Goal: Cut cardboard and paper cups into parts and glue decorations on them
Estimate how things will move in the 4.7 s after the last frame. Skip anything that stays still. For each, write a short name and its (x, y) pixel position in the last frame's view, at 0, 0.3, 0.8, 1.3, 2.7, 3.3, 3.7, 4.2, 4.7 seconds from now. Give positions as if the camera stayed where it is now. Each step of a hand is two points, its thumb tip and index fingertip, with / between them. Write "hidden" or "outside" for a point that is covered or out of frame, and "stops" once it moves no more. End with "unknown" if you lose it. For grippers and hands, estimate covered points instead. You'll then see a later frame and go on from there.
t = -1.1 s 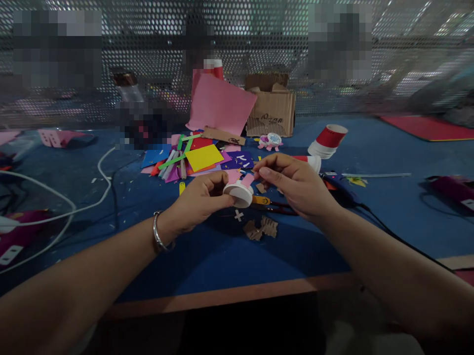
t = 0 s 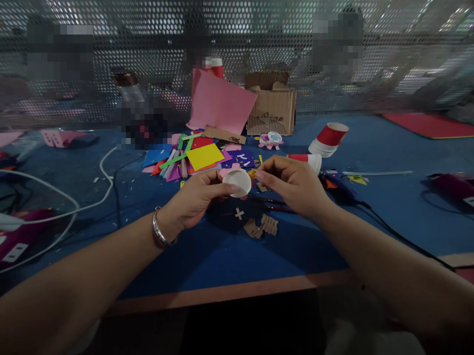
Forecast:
white paper cup base with colored tabs: (237, 182) (240, 199) (226, 194) (231, 194) (235, 212) stops
blue pen: hidden hidden hidden (267, 180) (265, 178) (261, 176) (258, 173) (276, 164) (275, 200)
left hand: (244, 188)/(236, 182) (246, 202)/(238, 182) (231, 191)/(225, 172) (233, 199)/(228, 176) (238, 226)/(227, 205) (240, 225)/(236, 206) (240, 227)/(234, 206) (236, 229)/(236, 204) (236, 230)/(236, 206)
right hand: (253, 173)/(258, 181) (252, 178)/(258, 185) (247, 195)/(252, 199) (254, 231)/(253, 227) (267, 183)/(267, 180) (271, 175)/(261, 171) (264, 171)/(249, 170) (262, 172)/(263, 168) (258, 199)/(261, 202)

